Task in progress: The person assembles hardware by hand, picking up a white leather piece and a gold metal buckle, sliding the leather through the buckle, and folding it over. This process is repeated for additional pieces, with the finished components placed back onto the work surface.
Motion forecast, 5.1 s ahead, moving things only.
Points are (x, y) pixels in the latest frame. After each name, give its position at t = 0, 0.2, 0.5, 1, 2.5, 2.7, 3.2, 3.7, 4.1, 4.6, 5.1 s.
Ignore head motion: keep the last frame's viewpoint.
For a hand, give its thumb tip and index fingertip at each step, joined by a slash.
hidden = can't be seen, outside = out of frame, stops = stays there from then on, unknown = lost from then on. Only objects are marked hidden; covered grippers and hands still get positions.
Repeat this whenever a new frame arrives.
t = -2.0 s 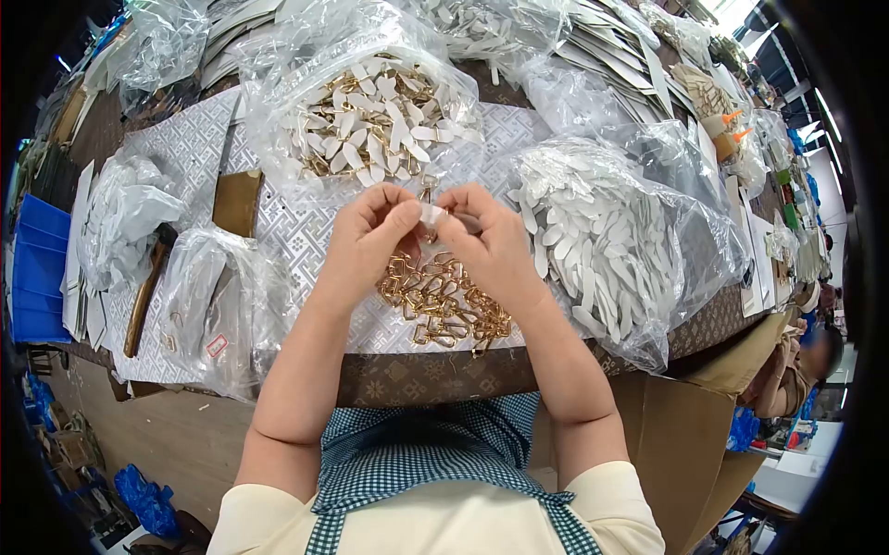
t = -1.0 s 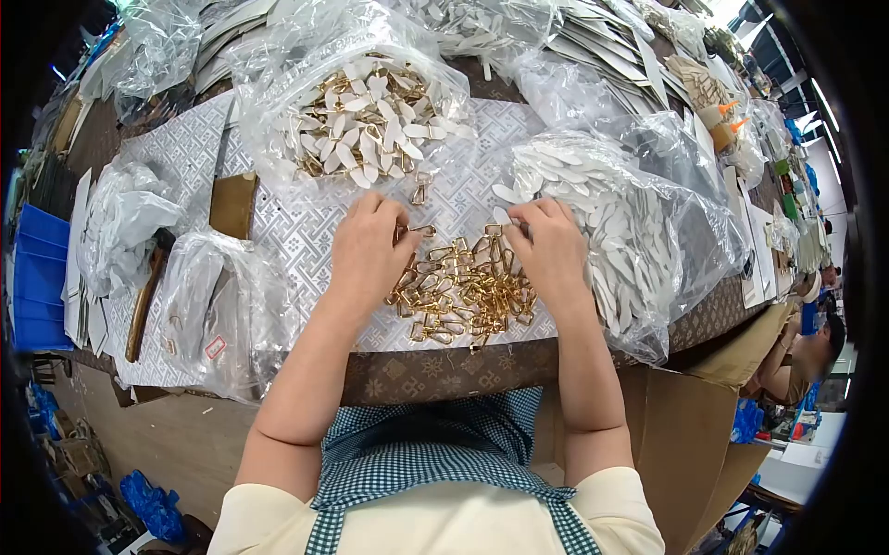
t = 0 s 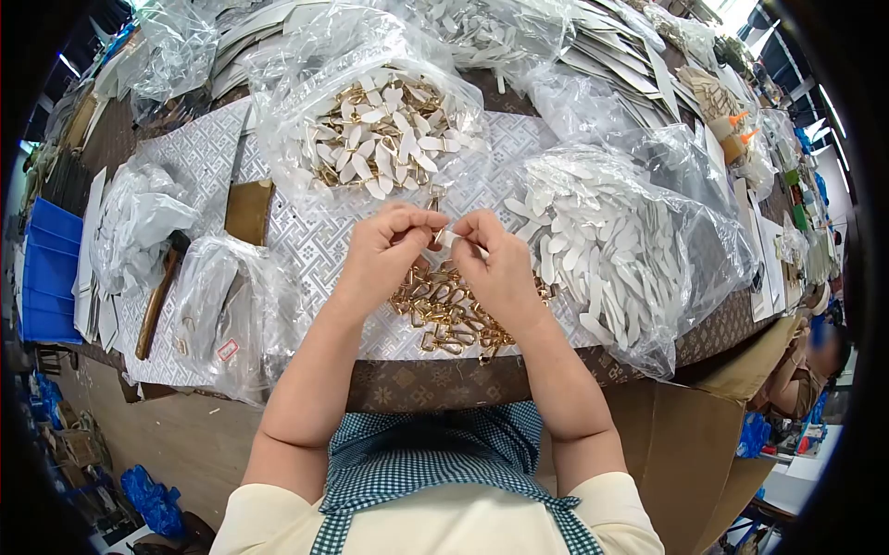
white leather tab: (446, 237) (449, 243) (466, 254) (455, 245) hidden hidden hidden hidden hidden hidden hidden
gold metal buckle: (435, 239) (445, 242) (447, 245) (459, 245) hidden hidden hidden hidden hidden hidden hidden
white leather tab: hidden hidden hidden hidden (489, 214) (486, 216) (478, 224) (484, 248) (464, 239) (390, 126) hidden
gold metal buckle: (433, 198) (433, 198) (433, 198) (433, 198) (447, 201) (466, 207) (474, 224) (465, 240) (457, 237) hidden hidden
left hand: (430, 228)/(438, 220) (434, 233)/(438, 234) (435, 240)/(434, 245) (426, 233)/(425, 241) (437, 214)/(426, 209) (451, 217)/(449, 210) (462, 234)/(463, 223) (458, 230)/(455, 242) (449, 224)/(444, 238) (344, 174)/(332, 163) (299, 173)/(297, 172)
right hand: (458, 241)/(462, 232) (460, 245)/(458, 235) (442, 256)/(446, 232) (448, 254)/(447, 240) (495, 212)/(496, 213) (496, 211)/(494, 214) (489, 219)/(484, 217) (450, 258)/(466, 231) (446, 247)/(463, 233) (396, 143)/(410, 122) (370, 143)/(391, 95)

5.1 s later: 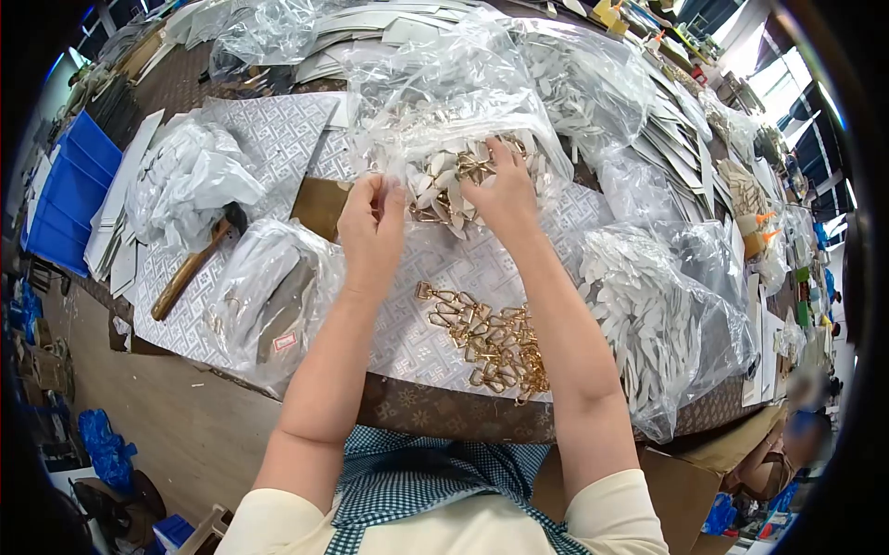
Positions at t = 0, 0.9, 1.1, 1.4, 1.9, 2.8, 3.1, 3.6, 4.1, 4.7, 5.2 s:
clear bag of assembled buckles: (451, 150) (456, 163) (465, 169) stops
white leather tab: hidden hidden hidden (587, 326) (582, 328) (514, 288) (516, 295) (527, 317) (521, 310) (519, 216) (519, 216)
gold metal buckle: hidden hidden hidden (485, 307) (493, 304) (508, 282) (517, 293) (511, 306) (521, 308) hidden hidden
left hand: (400, 191)/(394, 188) (415, 210)/(404, 192) (463, 303)/(468, 282) (484, 312)/(481, 302) (500, 299)/(499, 291) (507, 280)/(507, 268) (512, 287)/(513, 279) (504, 298)/(502, 303) (502, 291)/(498, 299) (487, 285)/(489, 272) (479, 299)/(475, 289)
right hand: (462, 181)/(490, 141) (473, 231)/(473, 201) (557, 301)/(553, 289) (608, 349)/(609, 337) (597, 333)/(587, 322) (523, 299)/(521, 296) (527, 301)/(523, 301) (509, 317)/(520, 291) (513, 311)/(519, 302) (575, 263)/(571, 234) (578, 308)/(585, 301)

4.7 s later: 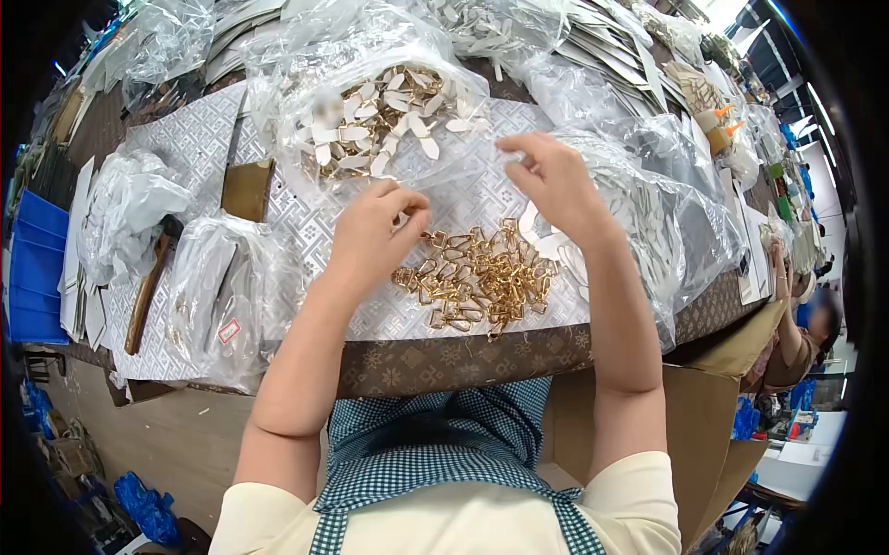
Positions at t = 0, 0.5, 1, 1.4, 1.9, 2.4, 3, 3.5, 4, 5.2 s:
white leather tab: (532, 233) (527, 225) (470, 216) (465, 221) (455, 224) (476, 239) hidden hidden hidden hidden
gold metal buckle: hidden (426, 237) (449, 206) (459, 225) (441, 218) (462, 232) hidden hidden hidden hidden
white leather tab: hidden hidden hidden hidden hidden hidden (539, 241) (534, 240) (543, 233) (457, 218)
gold metal buckle: hidden hidden hidden hidden hidden hidden (396, 247) (400, 238) (390, 233) (437, 211)
left hand: (420, 218)/(420, 205) (418, 236)/(411, 226) (430, 206)/(438, 199) (449, 223)/(447, 222) (436, 209)/(432, 218) (442, 217)/(442, 228) (397, 228)/(394, 217) (389, 244)/(384, 232) (383, 246)/(366, 238) (429, 214)/(436, 201)
right hand: (511, 172)/(501, 144) (530, 222)/(536, 213) (479, 214)/(471, 213) (466, 232)/(461, 209) (458, 239)/(466, 225) (457, 238)/(463, 224) (514, 167)/(512, 147) (552, 251)/(548, 238) (540, 241)/(537, 223) (469, 225)/(465, 214)

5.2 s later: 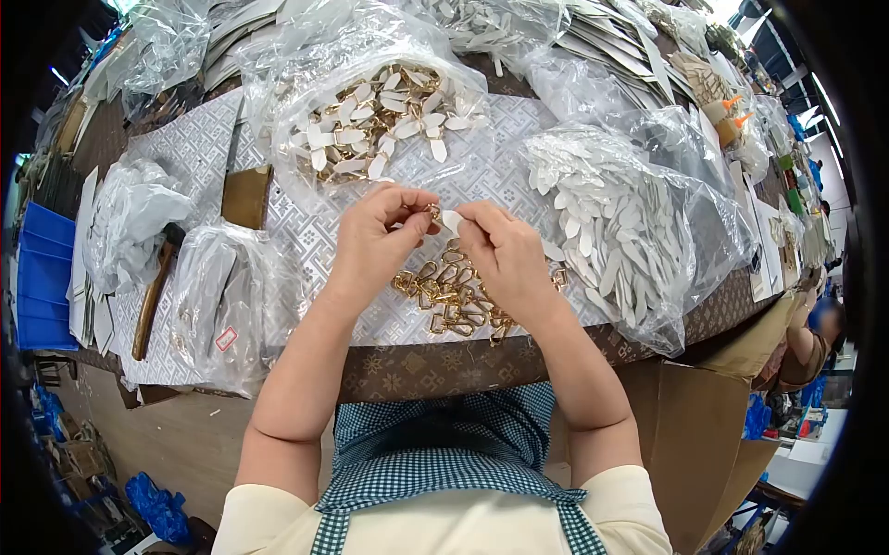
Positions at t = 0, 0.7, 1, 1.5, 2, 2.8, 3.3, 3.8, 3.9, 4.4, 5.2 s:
white leather tab: (453, 221) (467, 247) (468, 251) (458, 223) hidden hidden hidden hidden hidden hidden hidden
gold metal buckle: (433, 214) (445, 240) (447, 244) (455, 223) hidden hidden hidden hidden hidden hidden hidden
white leather tab: (550, 250) (550, 250) (550, 250) (550, 250) (550, 250) (491, 214) (487, 237) (481, 244) (478, 246) (463, 236) hidden
gold metal buckle: hidden hidden hidden hidden (459, 241) (457, 208) (458, 233) (463, 241) (463, 242) (468, 237) hidden
white leather tab: hidden hidden hidden hidden hidden hidden (551, 250) (551, 250) (551, 250) (551, 250) (531, 235)
left hand: (426, 216)/(433, 203) (435, 236)/(434, 240) (435, 239)/(432, 246) (421, 215)/(429, 219) (458, 253)/(450, 236) (435, 212)/(439, 204) (444, 231)/(449, 229) (446, 238)/(443, 245) (446, 239)/(442, 245) (439, 229)/(437, 238) (452, 263)/(442, 258)
right hand: (467, 227)/(463, 216) (446, 253)/(453, 228) (439, 259)/(453, 233) (453, 226)/(450, 210) (501, 207)/(509, 196) (493, 212)/(484, 216) (465, 250)/(463, 218) (462, 251)/(464, 231) (462, 252)/(466, 232) (462, 242)/(467, 227) (542, 240)/(549, 236)

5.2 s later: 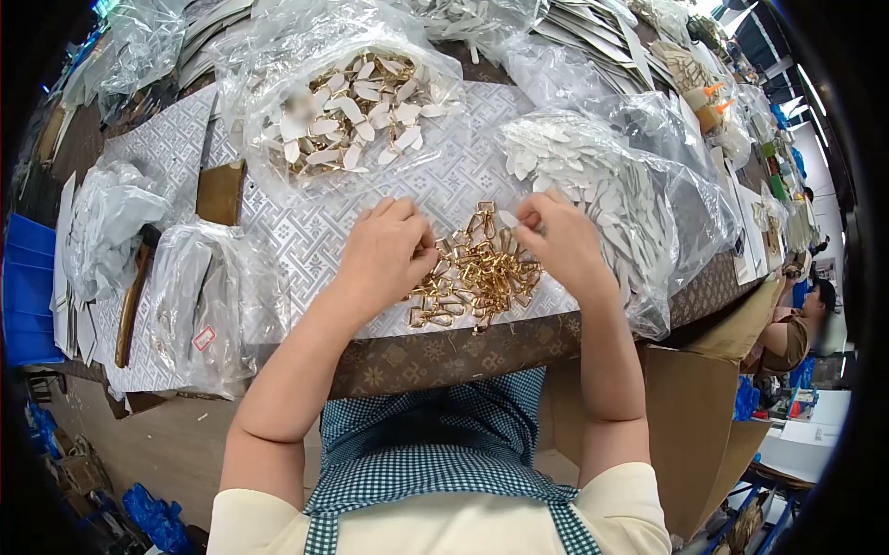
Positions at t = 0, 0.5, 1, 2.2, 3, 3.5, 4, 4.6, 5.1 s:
white leather tab: (510, 221) (514, 228) (465, 226) (469, 248) hidden hidden hidden hidden hidden
gold metal buckle: (438, 247) (432, 215) (446, 221) (448, 242) hidden hidden hidden hidden hidden
white leather tab: hidden hidden hidden hidden hidden (559, 234) (528, 184) (474, 211) (463, 220)
gold metal buckle: hidden hidden hidden hidden hidden hidden hidden (411, 205) (431, 216)
left hand: (430, 252)/(419, 247) (426, 216)/(431, 208) (433, 222)/(433, 215) (431, 227)/(425, 238) (359, 161)/(364, 157) (474, 271)/(482, 233) (471, 270)/(482, 245) (414, 204)/(420, 191) (426, 215)/(438, 202)
right hand: (521, 225)/(529, 221) (525, 234)/(533, 228) (467, 239)/(460, 241) (437, 254)/(451, 228) (428, 146)/(444, 102) (574, 235)/(561, 226) (526, 192)/(526, 188) (464, 215)/(466, 197) (457, 221)/(461, 207)

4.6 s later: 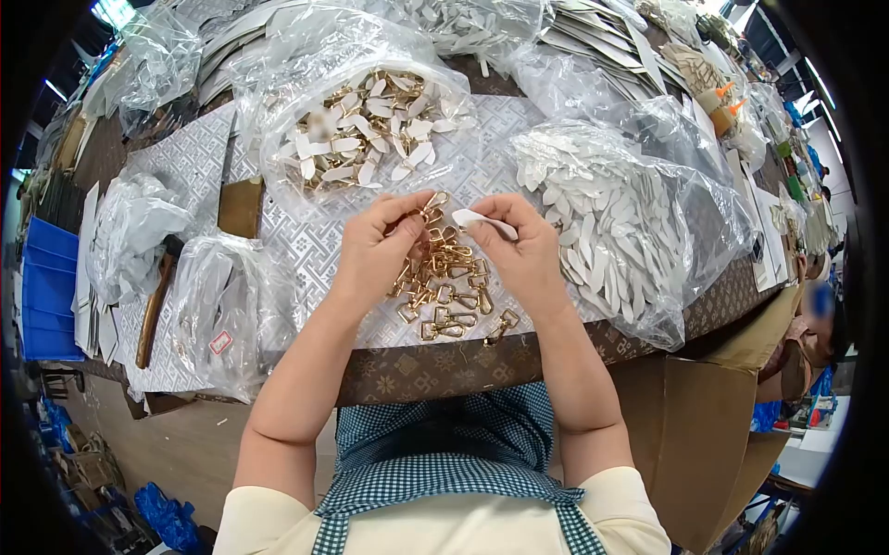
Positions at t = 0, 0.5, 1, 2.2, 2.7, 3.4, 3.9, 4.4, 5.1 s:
white leather tab: (482, 223) (471, 233) (468, 246) hidden hidden hidden hidden hidden hidden
gold metal buckle: (421, 219) (440, 229) (444, 242) hidden hidden hidden hidden hidden hidden
white leather tab: hidden hidden hidden hidden (573, 232) (443, 230) (447, 231) (464, 246) (417, 178)
gold metal buckle: hidden hidden hidden hidden (445, 238) (421, 216) (441, 224) (444, 237) (411, 189)
left hand: (424, 217)/(429, 205) (434, 228)/(446, 215) (433, 234)/(434, 240) (423, 219)/(422, 213) (444, 250)/(443, 230) (408, 201)/(414, 200) (429, 216)/(434, 221) (433, 223)/(432, 237) (382, 185)/(393, 196)
right hand: (472, 228)/(474, 210) (465, 234)/(469, 220) (448, 249)/(445, 226) (561, 229)/(555, 215) (577, 229)/(576, 222) (454, 234)/(449, 221) (457, 237)/(453, 215) (438, 251)/(447, 227) (414, 182)/(421, 163)

